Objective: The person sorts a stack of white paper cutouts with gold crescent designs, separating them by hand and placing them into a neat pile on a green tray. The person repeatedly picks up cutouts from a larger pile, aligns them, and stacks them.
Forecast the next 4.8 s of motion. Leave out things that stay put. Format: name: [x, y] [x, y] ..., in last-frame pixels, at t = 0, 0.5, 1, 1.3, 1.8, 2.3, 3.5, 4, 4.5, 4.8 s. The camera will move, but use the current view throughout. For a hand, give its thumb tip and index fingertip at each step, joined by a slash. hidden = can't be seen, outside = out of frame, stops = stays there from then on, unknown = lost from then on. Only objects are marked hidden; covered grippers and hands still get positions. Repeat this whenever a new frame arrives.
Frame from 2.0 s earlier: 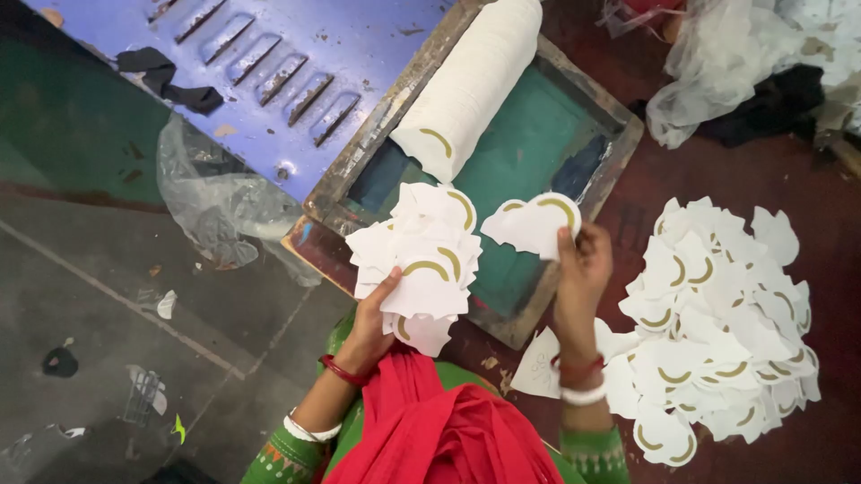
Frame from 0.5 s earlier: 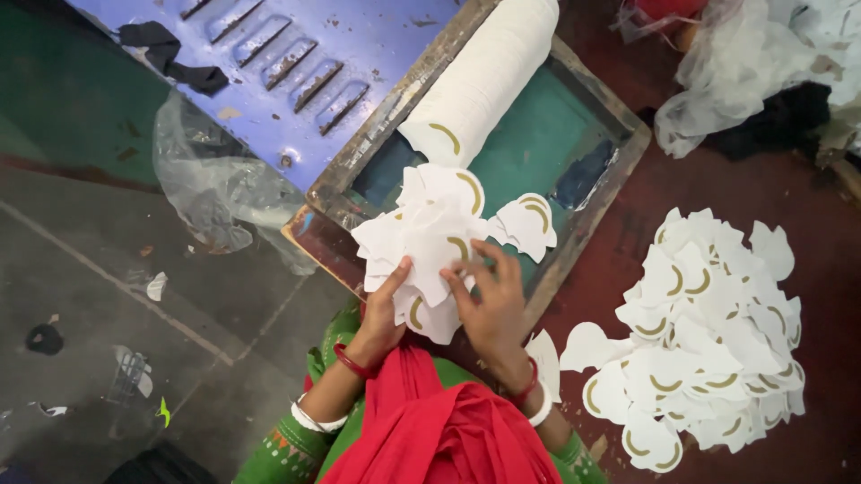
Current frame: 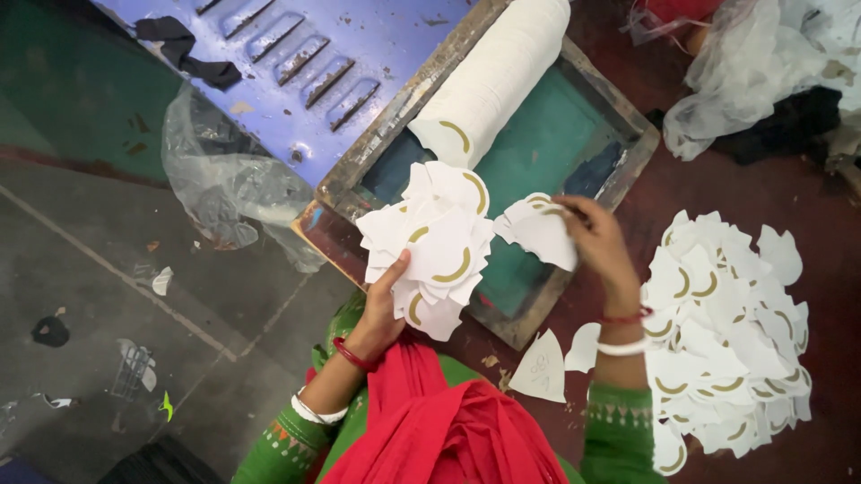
loose bundle of white cutouts: [428, 246] [419, 240] [424, 243] [424, 245] [418, 246] [432, 248] [429, 256] [410, 256] stops
white cutout with gold crescent: [543, 234] [527, 229] hidden hidden hidden hidden hidden hidden hidden hidden
white cutout with gold crescent: [441, 255] [433, 253] [550, 243] [533, 228] hidden hidden hidden hidden hidden hidden
white cutout with gold crescent: hidden hidden [440, 254] [440, 257] [533, 227] [532, 240] stops
white cutout with gold crescent: hidden hidden hidden hidden hidden hidden [440, 252] [414, 260] [426, 274] [422, 281]
left hand: [405, 254]/[427, 239] [407, 256]/[422, 240] [406, 254]/[423, 238] [408, 256]/[418, 239] [393, 254]/[414, 240] [407, 256]/[426, 245] [411, 274]/[421, 259] [392, 279]/[399, 263] [401, 291]/[412, 278] [397, 291]/[406, 277]
right hand: [567, 210]/[566, 196] [451, 275]/[466, 258] [569, 209]/[560, 203] [467, 241]/[473, 209] [569, 247]/[573, 241] [458, 278]/[431, 254] [451, 284]/[470, 260] [448, 287]/[446, 267] [448, 285]/[459, 267] [437, 286]/[450, 271]

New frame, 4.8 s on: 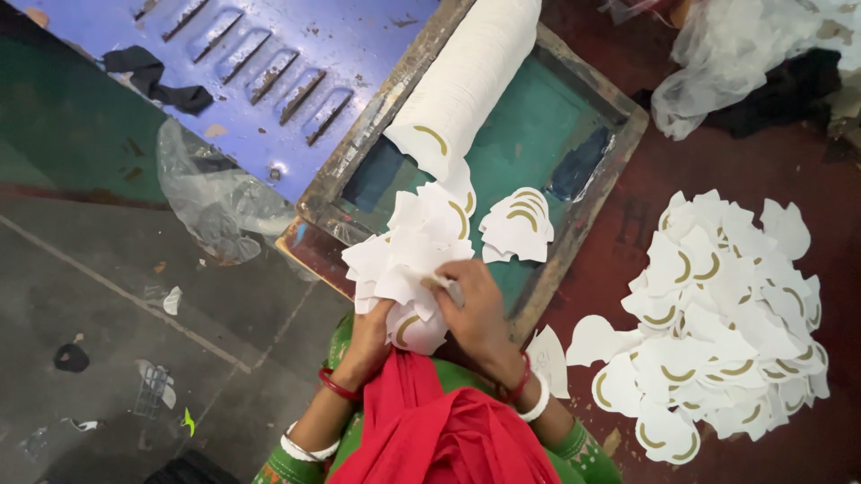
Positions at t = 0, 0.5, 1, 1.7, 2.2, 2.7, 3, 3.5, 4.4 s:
loose bundle of white cutouts: [408, 262] [388, 271] [366, 268] [423, 249] [430, 231] [391, 217] [359, 219] [364, 223] [382, 224]
white cutout with gold crescent: [414, 282] [507, 229] [507, 231] hidden hidden hidden hidden hidden hidden
white cutout with gold crescent: [457, 188] [457, 188] [541, 216] [534, 226] [534, 226] [534, 226] hidden hidden hidden
white cutout with gold crescent: hidden hidden hidden hidden [440, 340] [440, 329] [523, 245] [515, 229] [507, 212]
left hand: [392, 294]/[401, 279] [372, 292]/[375, 270] [348, 291]/[349, 264] [413, 282]/[415, 241] [423, 245]/[436, 231] [392, 239]/[402, 220] [356, 241]/[363, 214] [360, 248]/[368, 223] [375, 250]/[383, 227]
right hand: [429, 287]/[441, 270] [484, 234]/[497, 199] [576, 216]/[569, 210] [464, 238]/[477, 192] [487, 233]/[530, 187] [462, 327]/[471, 313] [548, 269]/[552, 263] [500, 247]/[522, 231] [514, 245]/[511, 179]

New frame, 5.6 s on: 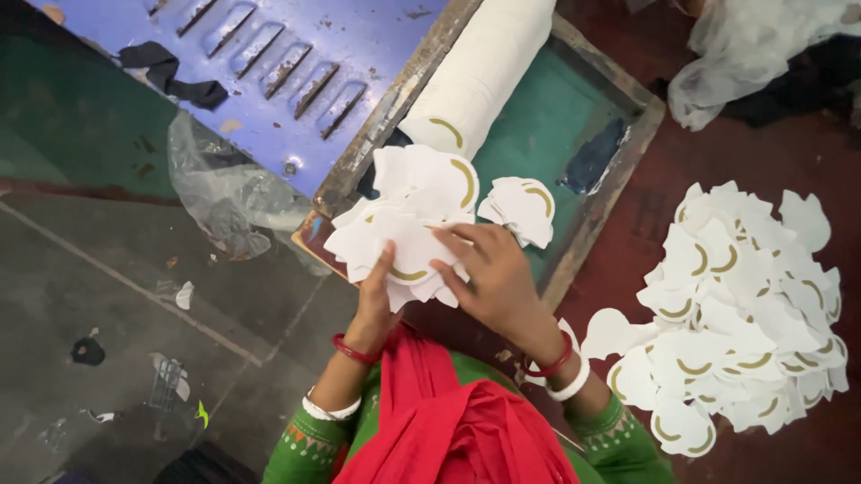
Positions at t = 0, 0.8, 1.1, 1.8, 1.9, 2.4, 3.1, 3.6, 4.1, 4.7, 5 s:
loose bundle of white cutouts: [408, 223] [404, 232] [407, 221] [417, 229] [418, 228] [407, 227] [412, 227] [419, 224] [398, 224] [397, 222] [394, 239]
small stack of white cutouts: hidden hidden [455, 275] [431, 291] [424, 285] [460, 301] [403, 272] [405, 282] [441, 314] [388, 314] [435, 186]
left hand: [398, 248]/[401, 225] [358, 234]/[397, 215] [376, 235]/[407, 217] [387, 241]/[412, 223] [391, 242]/[418, 229] [375, 238]/[404, 223] [392, 240]/[407, 222] [397, 245]/[413, 230] [377, 249]/[393, 228] [364, 248]/[408, 234] [387, 253]/[402, 232]
right hand: [444, 255]/[443, 228] [460, 270]/[441, 261] [496, 232]/[487, 218] [476, 293]/[446, 278] [463, 271]/[423, 251] [515, 307]/[501, 292] [451, 289]/[429, 280] [449, 275]/[429, 253] [481, 310]/[483, 284] [440, 304]/[440, 299] [456, 197]/[471, 177]

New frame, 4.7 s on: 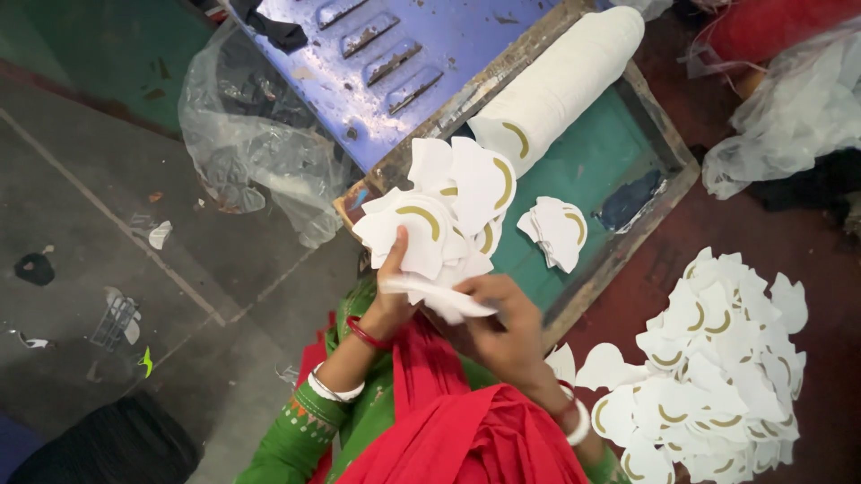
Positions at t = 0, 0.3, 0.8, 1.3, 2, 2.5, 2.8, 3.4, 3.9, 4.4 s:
loose bundle of white cutouts: [437, 212] [431, 229] [433, 231] [416, 216] [431, 229] [447, 225] [455, 212] [457, 206] [466, 202] [458, 192]
small stack of white cutouts: [437, 296] [509, 187] [500, 219] [638, 206] [565, 225] stops
thick stack of white cutouts: hidden hidden hidden hidden hidden [427, 243] [428, 254] [477, 260] [446, 252] [480, 223]
left hand: [400, 229]/[444, 227] [423, 240]/[439, 224] [430, 242]/[442, 226] [402, 234]/[413, 214] [414, 242]/[430, 228] [386, 238]/[435, 225] [364, 245]/[432, 224] [383, 218]/[453, 214] [385, 235]/[451, 227] [430, 219]/[451, 214]
right hand: [469, 301]/[475, 296] [513, 204]/[530, 189] [501, 231]/[513, 210] [645, 227]/[657, 189] [546, 225]/[549, 210] [447, 244]/[462, 218] [465, 273]/[466, 258] [517, 250]/[518, 236] [467, 258]/[476, 227] [515, 227]/[529, 205]

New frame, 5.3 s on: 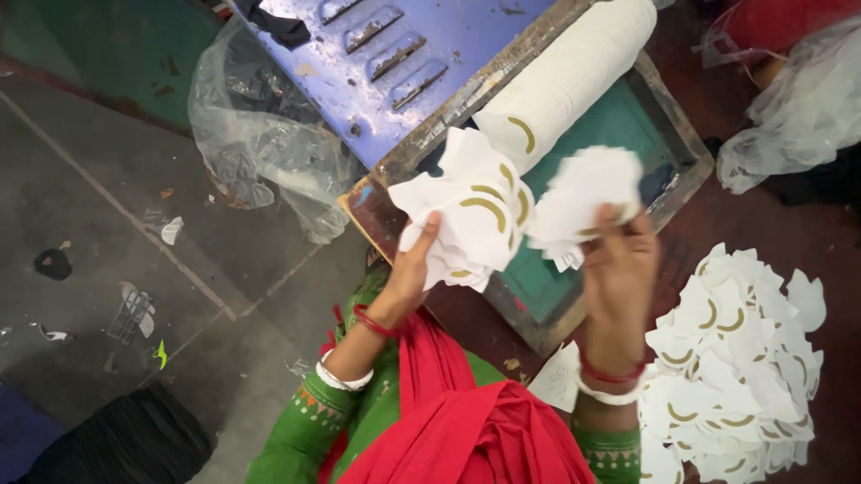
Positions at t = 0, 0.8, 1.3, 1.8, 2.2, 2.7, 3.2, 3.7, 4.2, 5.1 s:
loose bundle of white cutouts: [463, 208] [472, 206] [473, 212] [473, 211] [468, 203] [465, 198] [468, 194] [450, 203] [460, 183] [455, 196]
thick stack of white cutouts: [587, 202] [482, 246] [488, 239] [492, 235] [461, 256] [481, 293] [447, 245] [483, 304] [467, 253] [472, 232]
left hand: [434, 215]/[448, 200] [438, 221]/[465, 208] [440, 226]/[456, 215] [443, 225]/[456, 218] [433, 220]/[457, 217] [412, 205]/[459, 206] [394, 224]/[447, 207] [419, 213]/[434, 196] [426, 212]/[442, 200] [429, 217]/[440, 197]
right hand: [605, 208]/[603, 198] [497, 246]/[504, 199] [501, 243]/[517, 224] [507, 232]/[531, 214] [495, 282]/[496, 261] [498, 291]/[496, 268] [467, 249]/[459, 224] [503, 318]/[498, 290] [476, 253]/[499, 237] [484, 240]/[506, 227]

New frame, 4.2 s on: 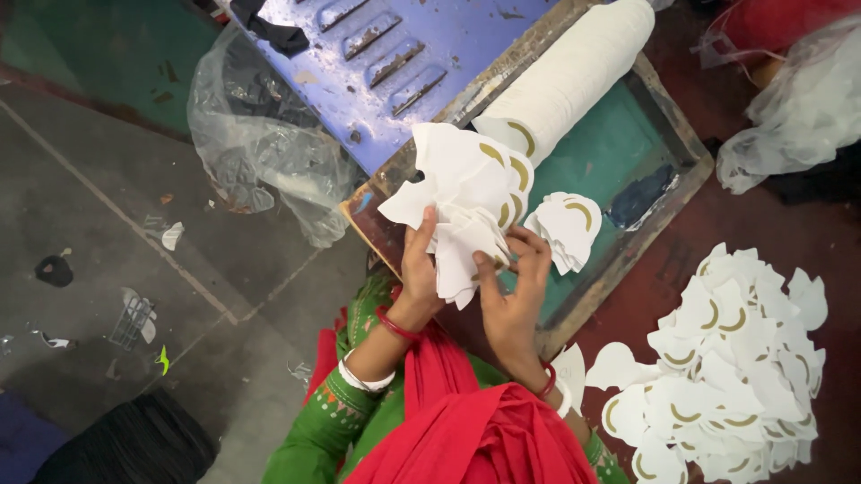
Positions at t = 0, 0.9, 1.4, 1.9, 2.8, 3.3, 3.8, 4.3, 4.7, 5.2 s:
loose bundle of white cutouts: [460, 186] [456, 198] [456, 203] [468, 200] [452, 213] [451, 214] [447, 226] [456, 219] [457, 212] [450, 214]
thick stack of white cutouts: [468, 255] [473, 234] [438, 295] [471, 252] [491, 270] [492, 279] [547, 216] [523, 269] [480, 257] [516, 306]
left hand: [427, 214]/[442, 203] [429, 219]/[441, 199] [426, 211]/[455, 201] [440, 228]/[449, 212] [439, 216]/[446, 194] [438, 218]/[432, 201] [450, 226]/[453, 206] [454, 226]/[452, 207] [445, 221]/[447, 206] [429, 209]/[438, 193]
right hand: [477, 255]/[500, 239] [485, 242]/[506, 229] [463, 298]/[472, 272] [492, 267]/[501, 250] [506, 284]/[505, 255] [519, 298]/[509, 257] [546, 229]/[568, 188] [541, 273]/[544, 240] [517, 282]/[510, 253] [551, 334]/[524, 287]

